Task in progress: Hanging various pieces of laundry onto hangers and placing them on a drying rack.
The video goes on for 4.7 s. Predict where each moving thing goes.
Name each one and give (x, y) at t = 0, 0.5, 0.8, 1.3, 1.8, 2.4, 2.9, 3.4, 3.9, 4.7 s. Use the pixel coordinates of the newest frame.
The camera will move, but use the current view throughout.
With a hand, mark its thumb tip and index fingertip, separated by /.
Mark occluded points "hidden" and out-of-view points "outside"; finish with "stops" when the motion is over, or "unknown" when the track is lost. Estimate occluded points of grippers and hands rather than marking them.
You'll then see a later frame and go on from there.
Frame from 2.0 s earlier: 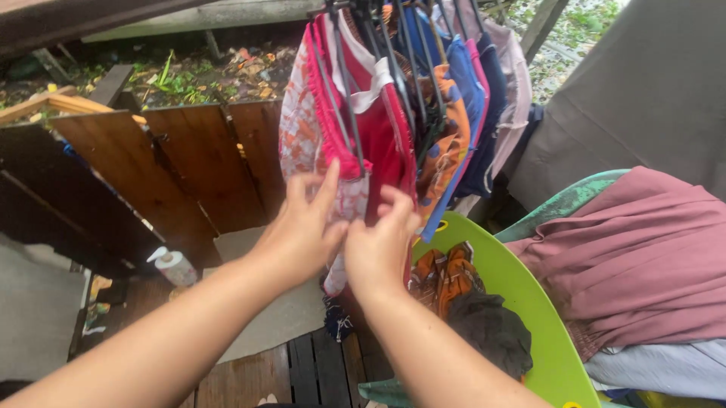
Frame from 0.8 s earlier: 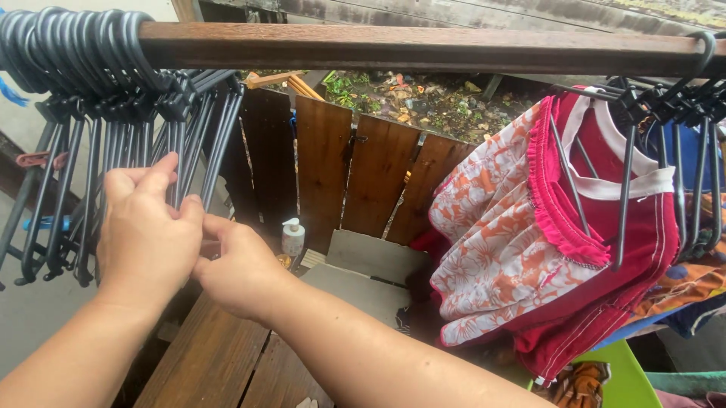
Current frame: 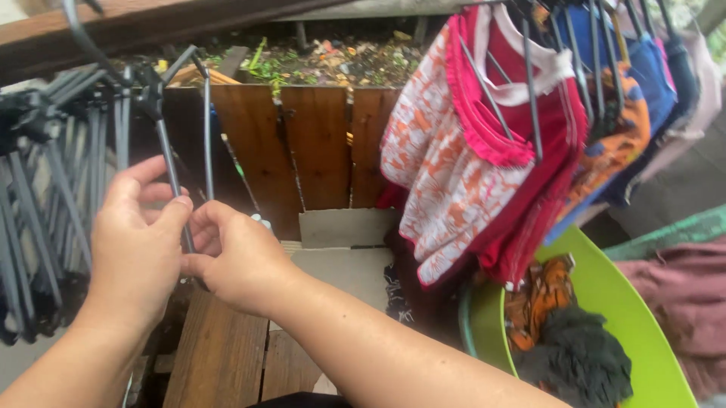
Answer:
black plastic hanger: (168, 147) (339, 253) (438, 256) (518, 272) (506, 268) (521, 257) (424, 241) (317, 170) (227, 192) (247, 130)
black T-shirt: (579, 357) (579, 357) (579, 357) (579, 357) (575, 304) (580, 296) (488, 280) (329, 276) (306, 222) (324, 192)
left hand: (186, 199)/(162, 163) (343, 230)/(352, 234) (454, 254)/(464, 264) (549, 294)/(549, 296) (539, 296)/(533, 287) (548, 281)/(563, 296) (436, 257)/(459, 268) (333, 224)/(354, 216) (286, 171)/(323, 171) (270, 148)/(270, 160)
right hand: (178, 265)/(191, 238) (370, 330)/(364, 315) (482, 320)/(478, 325) (550, 314)/(549, 310) (558, 310)/(552, 326) (557, 320)/(534, 321) (526, 286)/(491, 273) (415, 230)/(386, 280) (381, 137)/(383, 141) (393, 150)/(374, 154)

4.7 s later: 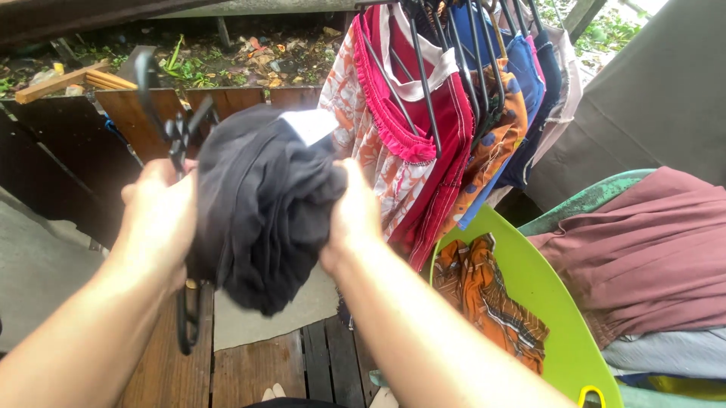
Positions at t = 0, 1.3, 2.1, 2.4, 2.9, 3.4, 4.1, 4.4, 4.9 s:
black plastic hanger: (178, 147) (232, 121) (189, 130) (204, 120) (221, 157) (189, 138) (211, 147) (199, 136) (212, 139)
black T-shirt: (267, 206) (300, 164) (281, 243) (253, 248) (278, 251) (274, 232) (280, 252) (287, 243) (284, 243)
left hand: (205, 165)/(208, 176) (253, 162)/(288, 175) (249, 165)/(229, 162) (219, 162)/(226, 155) (269, 216)/(249, 187) (236, 177)/(225, 157) (231, 184)/(229, 174) (223, 168)/(221, 162) (236, 176)/(242, 166)
right hand: (335, 157)/(317, 162) (307, 139)/(344, 93) (298, 206)/(291, 195) (320, 171)/(295, 154) (291, 190)/(289, 165) (327, 222)/(286, 218) (334, 221)/(317, 211) (357, 227)/(336, 159) (280, 193)/(327, 157)

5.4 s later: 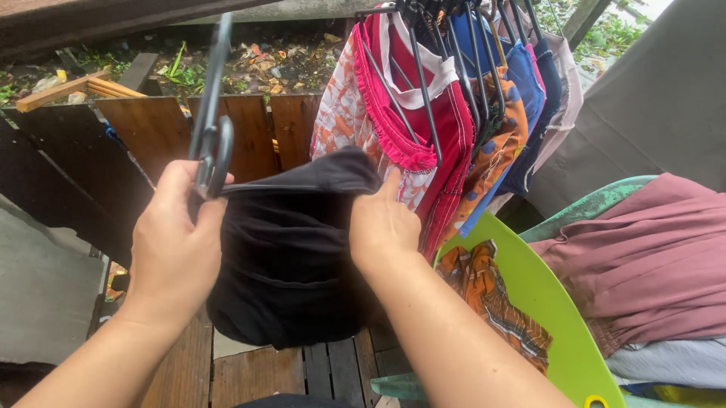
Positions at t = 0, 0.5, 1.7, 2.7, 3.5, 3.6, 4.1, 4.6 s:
black plastic hanger: (208, 153) (252, 198) (130, 169) (203, 167) (94, 127) (107, 150) (209, 209) (260, 216)
black T-shirt: (289, 255) (307, 263) (360, 238) (275, 179) (257, 205) (249, 213) (223, 179) (291, 225)
left hand: (221, 192)/(220, 180) (281, 229)/(265, 204) (128, 184)/(146, 206) (251, 165)/(263, 190) (151, 108)/(164, 112) (163, 121)/(178, 116) (240, 187)/(252, 215) (307, 237)/(281, 220)
right hand: (373, 226)/(371, 216) (280, 197)/(292, 160) (378, 171)/(393, 166) (280, 155)/(311, 115) (301, 225)/(317, 214) (319, 204)/(319, 212) (319, 293)/(319, 232) (355, 196)/(344, 159)

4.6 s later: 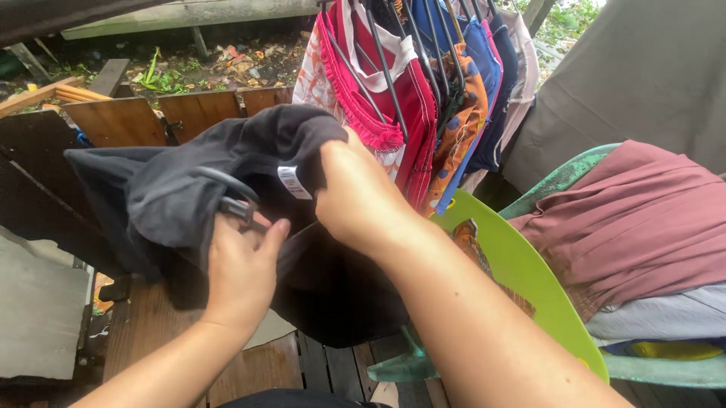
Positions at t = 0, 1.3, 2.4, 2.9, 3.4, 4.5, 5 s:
black plastic hanger: (236, 210) (294, 142) (298, 138) (272, 156) (297, 103) (284, 160) (279, 151)
black T-shirt: (267, 215) (278, 223) (267, 215) (247, 219) (261, 229) (285, 256) (293, 254)
left hand: (284, 227)/(257, 212) (158, 186)/(109, 126) (159, 166)/(119, 146) (45, 175)/(35, 176) (80, 190)/(89, 178) (127, 144)/(143, 147) (167, 177)/(168, 152)
right hand: (325, 182)/(313, 147) (316, 181)/(295, 150) (323, 180)/(293, 139) (315, 191)/(293, 164) (340, 165)/(303, 123) (327, 205)/(295, 183) (322, 195)/(281, 160)

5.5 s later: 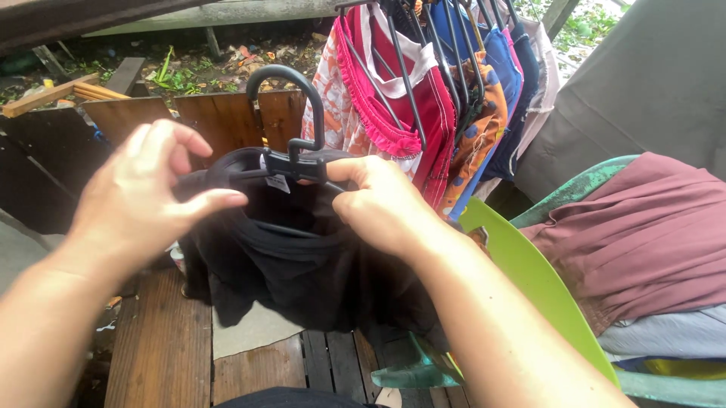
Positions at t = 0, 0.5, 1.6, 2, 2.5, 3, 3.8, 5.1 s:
black plastic hanger: (295, 167) (303, 178) (326, 136) (346, 137) (338, 142) (322, 151) (265, 143) (218, 121)
black T-shirt: (301, 261) (297, 264) (282, 239) (294, 240) (279, 245) (298, 261) (251, 263) (239, 268)
left hand: (238, 201)/(202, 165) (166, 140)/(167, 135) (56, 115)/(111, 137) (131, 169)/(129, 112) (87, 204)/(141, 184) (183, 180)/(192, 166) (219, 176)/(199, 175) (165, 148)/(148, 139)
right hand: (334, 210)/(298, 181) (348, 217)/(309, 201) (375, 202)/(321, 181) (380, 193)/(334, 173) (382, 199)/(332, 180) (370, 197)/(326, 187) (364, 186)/(365, 166) (360, 166)/(367, 157)

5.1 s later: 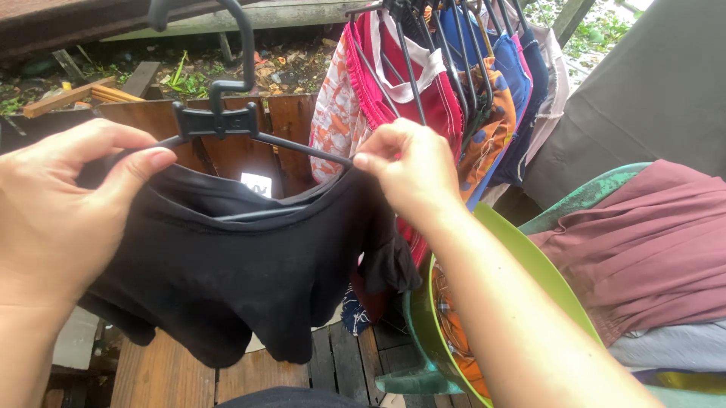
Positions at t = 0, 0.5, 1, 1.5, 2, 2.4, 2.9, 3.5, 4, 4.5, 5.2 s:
black plastic hanger: (218, 122) (140, 71) (93, 57) (112, 73) (130, 73) (150, 84) (185, 92) (190, 83) (379, 22) (328, 25) (432, 21)
black T-shirt: (238, 266) (246, 230) (241, 220) (229, 233) (222, 240) (227, 243) (236, 234) (242, 245) (245, 187) (238, 205) (237, 201)
left hand: (167, 148)/(150, 139) (110, 141)/(105, 150) (42, 117)/(67, 144) (68, 114)/(71, 125) (94, 115)/(88, 127) (110, 121)/(95, 128) (84, 131)/(124, 138) (83, 102)/(73, 99) (164, 224)/(154, 222) (186, 275)/(168, 272) (100, 362)/(83, 358)
right hand: (358, 167)/(365, 158) (393, 92)/(382, 86) (398, 145)/(398, 138) (361, 104)/(342, 122) (374, 103)/(369, 122) (325, 122)/(326, 119) (355, 99)/(349, 115) (295, 162)/(315, 171) (386, 49)/(409, 87) (372, 106)/(387, 133) (439, 91)/(439, 119)

